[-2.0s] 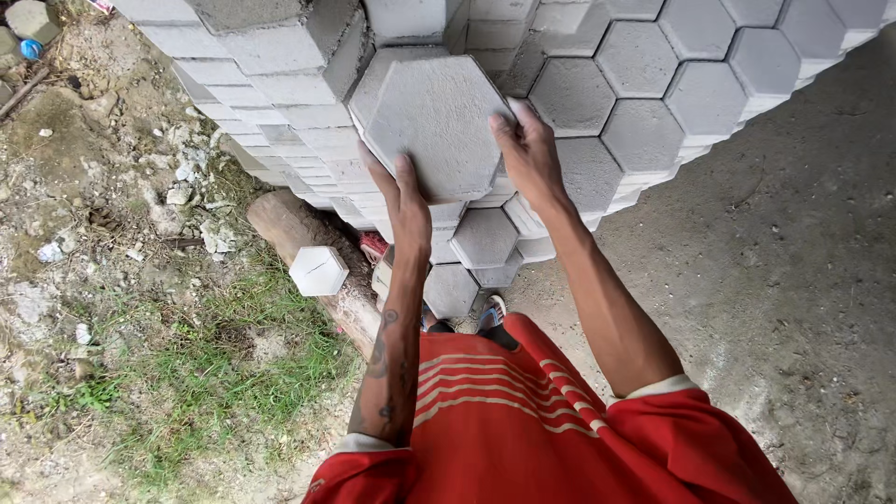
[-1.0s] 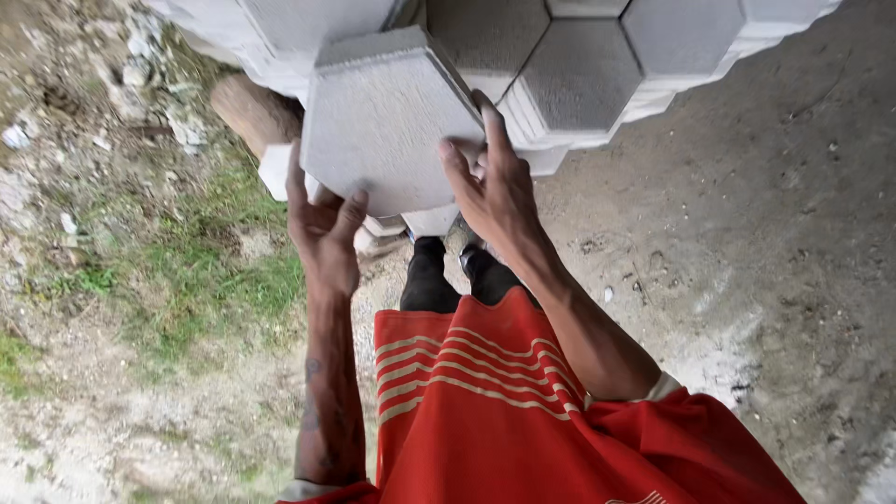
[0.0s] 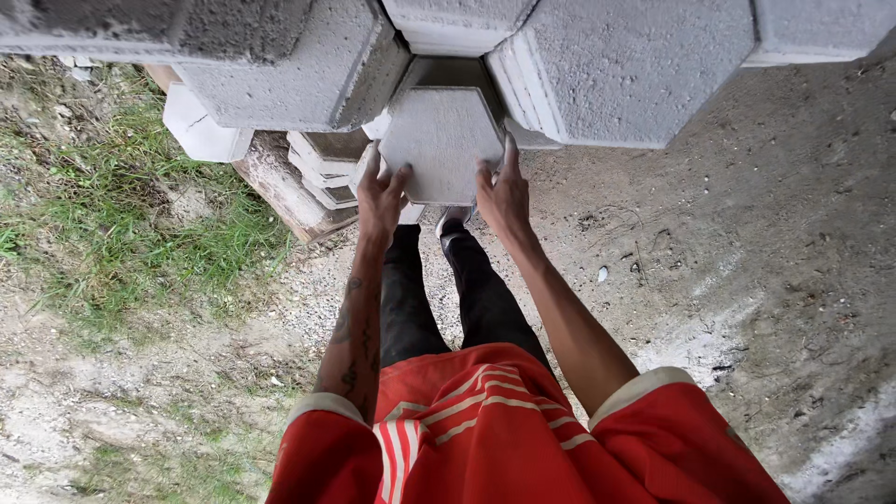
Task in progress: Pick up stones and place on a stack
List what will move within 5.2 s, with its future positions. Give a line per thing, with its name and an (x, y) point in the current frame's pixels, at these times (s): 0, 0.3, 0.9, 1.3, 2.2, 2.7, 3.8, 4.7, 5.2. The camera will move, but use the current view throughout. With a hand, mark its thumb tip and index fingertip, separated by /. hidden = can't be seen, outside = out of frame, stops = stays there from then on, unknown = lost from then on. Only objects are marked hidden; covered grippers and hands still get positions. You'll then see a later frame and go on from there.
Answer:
grey hexagonal paving stone: (441, 146) (440, 127) (434, 118) (318, 233) (318, 233) (318, 233) (318, 233) hidden hidden
grey hexagonal paving stone: (154, 21) (154, 21) (154, 21) (154, 21) outside (122, 341) (444, 154) (414, 131) (414, 131)
left hand: (410, 163)/(378, 140) (398, 150)/(397, 140) (400, 155)/(390, 153) outside unknown
right hand: (482, 165)/(503, 140) (484, 161)/(479, 165) (465, 153)/(500, 154) outside unknown

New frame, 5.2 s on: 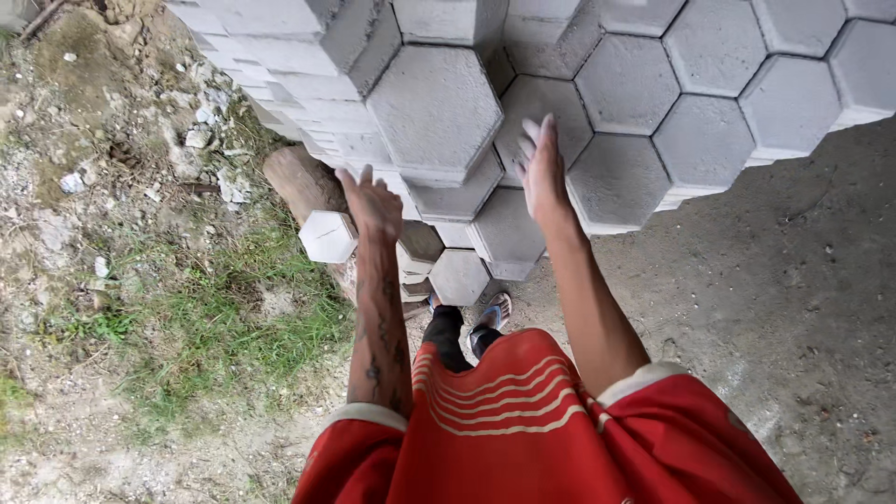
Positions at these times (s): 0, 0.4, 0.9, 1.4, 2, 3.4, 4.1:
grey hexagonal paving stone: (434, 108) (435, 140) (445, 146) (478, 247) (520, 255) (529, 217) (538, 196)
grey hexagonal paving stone: hidden hidden (436, 77) (436, 77) (436, 77) (436, 77) (413, 135)
left hand: (336, 174)/(366, 172) (365, 138)/(379, 152) (391, 112)/(394, 133) (417, 223)/(424, 218) (479, 244)/(476, 246) (517, 265)/(520, 232) (392, 163)/(371, 143)
right hand: (553, 120)/(528, 122) (476, 131)/(502, 129) (523, 127)/(524, 146) (537, 221)/(524, 213) (569, 248)/(556, 247) (535, 264)/(534, 235) (453, 177)/(465, 196)

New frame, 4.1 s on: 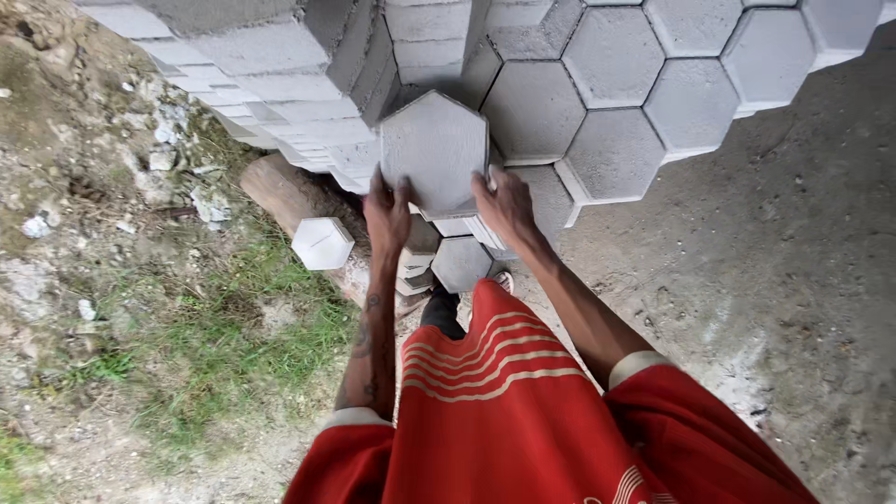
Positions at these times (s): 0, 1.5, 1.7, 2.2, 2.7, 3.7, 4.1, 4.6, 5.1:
grey hexagonal paving stone: (434, 151) (571, 224) (561, 223) (551, 194) stops
left hand: (406, 176)/(379, 157) (546, 246)/(525, 210) (539, 269)/(546, 241) (539, 244)/(542, 218) (631, 237)/(635, 215) (776, 110)/(765, 89) (720, 120)/(697, 101) (708, 152)/(678, 150) (716, 116)/(690, 104)
right hand: (467, 179)/(479, 195) (574, 261)/(606, 225) (563, 270)/(595, 236) (560, 245)/(583, 208) (679, 223)/(667, 211) (836, 94)/(819, 86) (749, 86)/(749, 41) (739, 26)/outside (717, 103)/(686, 78)

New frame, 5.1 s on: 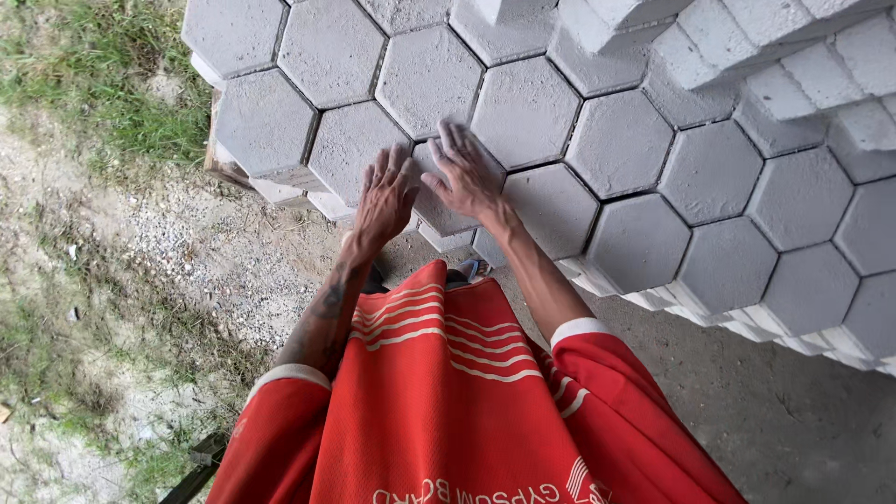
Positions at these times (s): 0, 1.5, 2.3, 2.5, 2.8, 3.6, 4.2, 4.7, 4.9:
left hand: (417, 189)/(411, 160) (266, 52)/(267, 21) (264, 50)/(265, 15) (265, 54)/(268, 20) (268, 60)/(270, 27) (264, 56)/(260, 25) (258, 52)/(258, 24) (196, 1)/outside (190, 5)/outside
right hand: (420, 176)/(431, 140) outside outside outside (323, 6)/outside (340, 36)/(379, 14) (333, 32)/(374, 9) (320, 22)/outside (313, 21)/outside

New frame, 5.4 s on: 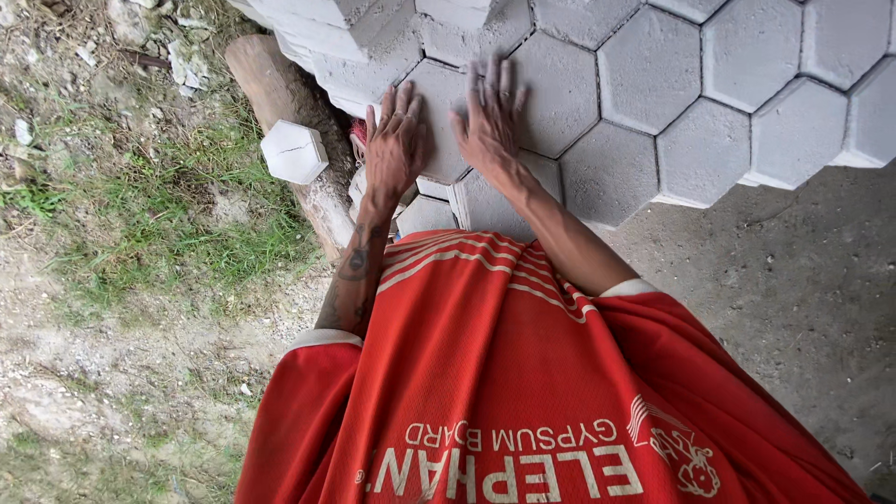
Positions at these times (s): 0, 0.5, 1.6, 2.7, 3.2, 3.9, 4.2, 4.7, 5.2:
left hand: (420, 129)/(420, 96) (478, 70)/(475, 64) (452, 65)/(448, 67) (340, 116)/(342, 110) (354, 112)/(361, 105) (346, 123)/(357, 119) (320, 110)/(335, 114) (379, 116)/(361, 78) (344, 82)/(295, 52)
right hand: (452, 113)/(476, 61) (498, 89)/(508, 46) (484, 43)/outside (383, 76)/(393, 21) (392, 84)/(382, 33) (401, 78)/(383, 36) (359, 94)/(364, 64) (393, 62)/(389, 47) (400, 63)/(393, 52)

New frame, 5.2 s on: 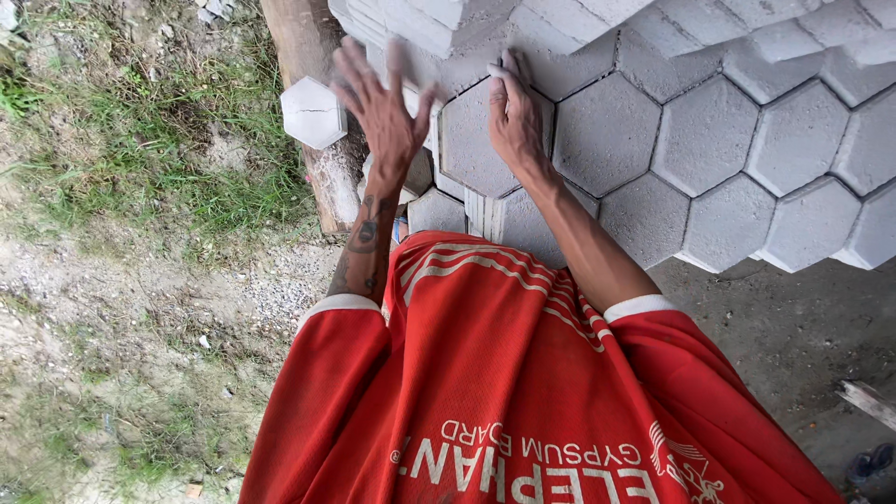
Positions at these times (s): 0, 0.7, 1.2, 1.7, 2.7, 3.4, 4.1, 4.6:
left hand: (430, 83)/(391, 41) (518, 205)/(490, 167) (631, 285)/(603, 240) (826, 352)/(833, 314) outside outside outside outside
right hand: (496, 82)/(488, 67) (595, 203)/(639, 181) (694, 302)/(718, 287) (819, 341)/(831, 324) outside outside outside outside

